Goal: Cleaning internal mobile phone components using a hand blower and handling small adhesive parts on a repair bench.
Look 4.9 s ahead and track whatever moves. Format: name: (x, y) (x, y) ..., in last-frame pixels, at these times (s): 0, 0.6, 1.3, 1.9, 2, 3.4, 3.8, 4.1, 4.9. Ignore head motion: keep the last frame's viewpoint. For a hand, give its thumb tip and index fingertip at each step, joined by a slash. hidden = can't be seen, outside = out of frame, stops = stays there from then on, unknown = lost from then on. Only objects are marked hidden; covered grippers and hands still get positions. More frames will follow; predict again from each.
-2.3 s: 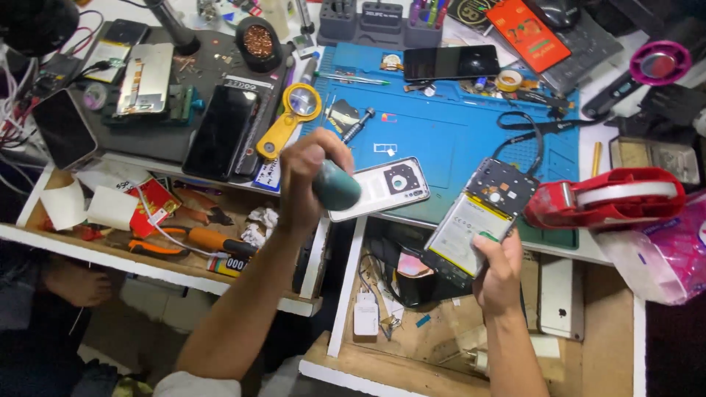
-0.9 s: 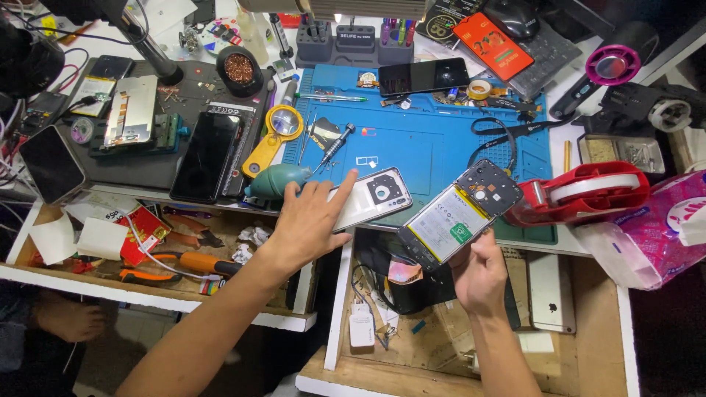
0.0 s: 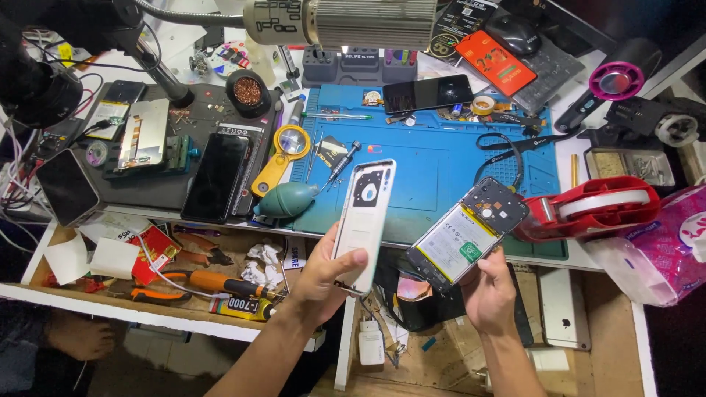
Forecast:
white phone back cover: (364, 224) (358, 202) (421, 226) (370, 209) (373, 210) (354, 204) (351, 207) (362, 210) (359, 208)
opened phone with exposed battery: (468, 232) (468, 235) (454, 247) (454, 241) (453, 241) (446, 243) stops
left hand: (365, 256)/(366, 219) (335, 238)/(374, 202) (423, 272)/(395, 207) (354, 241)/(370, 215) (358, 247)/(372, 220) (338, 240)/(350, 211) (335, 224)/(348, 204) (349, 221)/(361, 198) (410, 285)/(385, 218)
right hand: (481, 260)/(473, 236) (483, 260)/(477, 233) (466, 267)/(452, 233) (476, 263)/(461, 240) (474, 264)/(461, 238) (471, 267)/(460, 235) (466, 261)/(458, 238) (462, 259)/(455, 238) (461, 257)/(449, 237)

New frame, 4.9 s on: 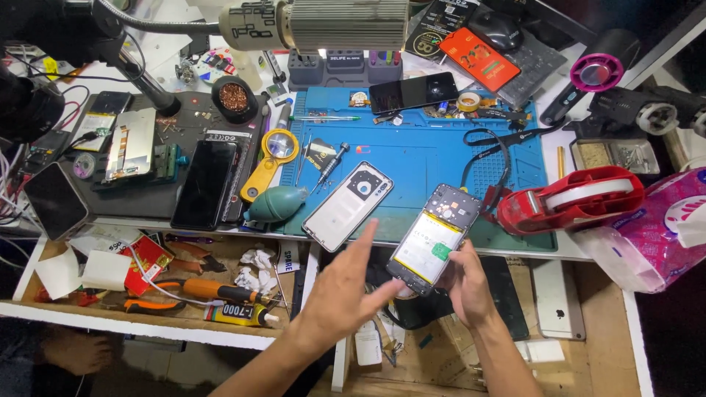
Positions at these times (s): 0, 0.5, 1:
opened phone with exposed battery: (434, 238) (427, 241) (428, 223)
left hand: (400, 283)/(372, 217) (428, 287)/(401, 208) (436, 267)/(414, 189)
right hand: (451, 252)/(439, 234) (435, 253)/(422, 233) (451, 247)/(469, 210)

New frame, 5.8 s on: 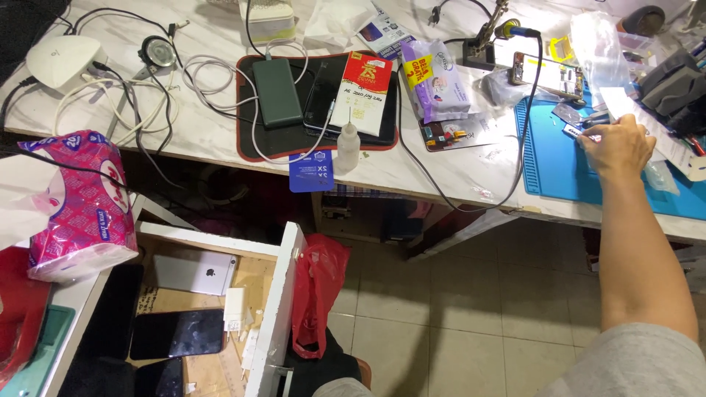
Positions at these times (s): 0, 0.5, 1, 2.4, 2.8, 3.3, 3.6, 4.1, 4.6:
small white and blue parts packet: (577, 133) (611, 92) (267, 389) outside outside outside outside outside outside
right hand: (577, 137)/(585, 133) (621, 90)/(609, 105) outside/(311, 362) outside outside outside outside outside outside

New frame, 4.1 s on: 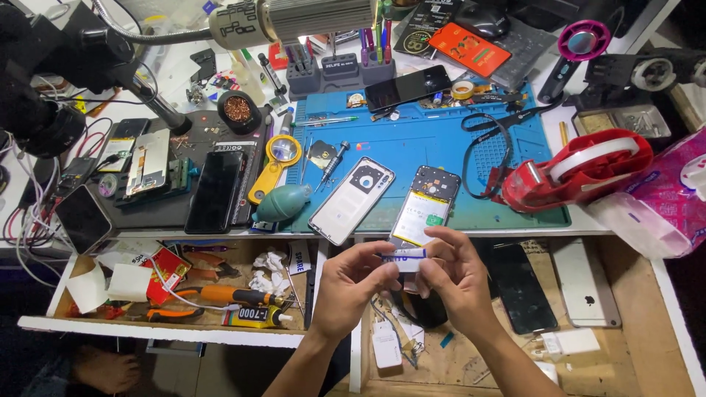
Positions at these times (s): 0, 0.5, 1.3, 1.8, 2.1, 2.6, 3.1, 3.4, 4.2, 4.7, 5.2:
small white and blue parts packet: (405, 259) (416, 251) (408, 260) (405, 255) (410, 250) (420, 249) (416, 258) (415, 266) (414, 277) (403, 272) (403, 278)
left hand: (396, 270)/(397, 248) (403, 268)/(403, 249) (403, 269)/(404, 273) (395, 264)/(387, 275) (405, 259)/(394, 270) (413, 260)/(406, 260) (404, 255)/(395, 269) (399, 252)/(406, 254) (402, 291)/(402, 286) (397, 280)/(391, 252) (394, 277)/(395, 265)
right hand: (424, 266)/(425, 235) (406, 268)/(406, 265) (405, 271)/(418, 285) (406, 270)/(414, 286) (412, 266)/(420, 281) (422, 257)/(425, 278) (418, 265)/(426, 286) (428, 260)/(410, 268) (430, 270)/(420, 266) (412, 276)/(418, 246) (402, 280)/(403, 247)

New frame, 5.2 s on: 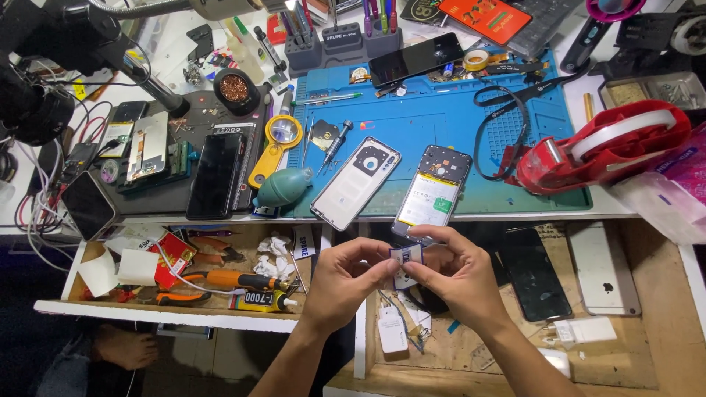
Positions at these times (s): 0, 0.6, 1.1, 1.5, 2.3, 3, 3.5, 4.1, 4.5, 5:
small white and blue parts packet: (406, 266) (400, 268) (410, 267) (403, 261) (416, 261) (413, 261) (394, 271) (389, 270) (386, 270) (382, 270)
gold-handled craft knife: (588, 106) (588, 106) (588, 106) (588, 106) (588, 106) (588, 106) (588, 106) (599, 109) (606, 111) (473, 151)
left hand: (396, 265)/(397, 252) (394, 260)/(399, 253) (399, 264)/(402, 256) (388, 263)/(392, 263) (403, 272)/(401, 245) (398, 276)/(397, 248) (439, 161)/(455, 151) (578, 117)/(579, 118) (586, 111)/(574, 115) (480, 58)/(487, 78)
right hand: (406, 267)/(407, 234) (410, 261)/(407, 256) (418, 249)/(407, 262) (413, 256)/(403, 254) (413, 257)/(411, 251) (411, 260)/(412, 253) (387, 269)/(386, 266) (391, 302)/(375, 298) (389, 276)/(377, 271) (380, 274)/(379, 267)

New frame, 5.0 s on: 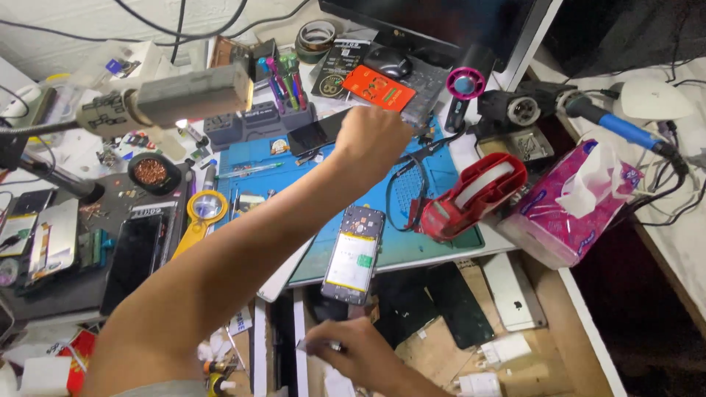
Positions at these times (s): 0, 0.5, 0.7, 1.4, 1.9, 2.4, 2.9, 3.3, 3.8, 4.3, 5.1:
small white and blue parts packet: (309, 345) (353, 296) (342, 287) (333, 300) (345, 290) (343, 297) (345, 298) (339, 308) (338, 309) (334, 307) (334, 316)
gold-handled craft knife: (379, 218) (229, 290) (262, 307) (284, 306) (285, 307) (290, 323) (276, 319) (290, 334) (293, 332) (292, 327) (281, 317)
left hand: (371, 139)/(380, 155) (252, 304)/(270, 295) (274, 315)/(288, 281) (306, 312)/(308, 315) (282, 324)/(299, 296) (294, 331)/(292, 314) (282, 330)/(283, 316) (290, 336)/(292, 325) (294, 334)/(294, 323) (293, 330)/(292, 321) (290, 323)/(290, 313)
right hand: (308, 349)/(305, 343) (347, 295)/(351, 288) (334, 288)/(335, 279) (325, 303)/(329, 289) (334, 296)/(346, 279) (332, 301)/(343, 282) (334, 310)/(343, 282) (326, 316)/(336, 287) (324, 321)/(332, 292) (322, 320)/(330, 287) (319, 329)/(328, 280)

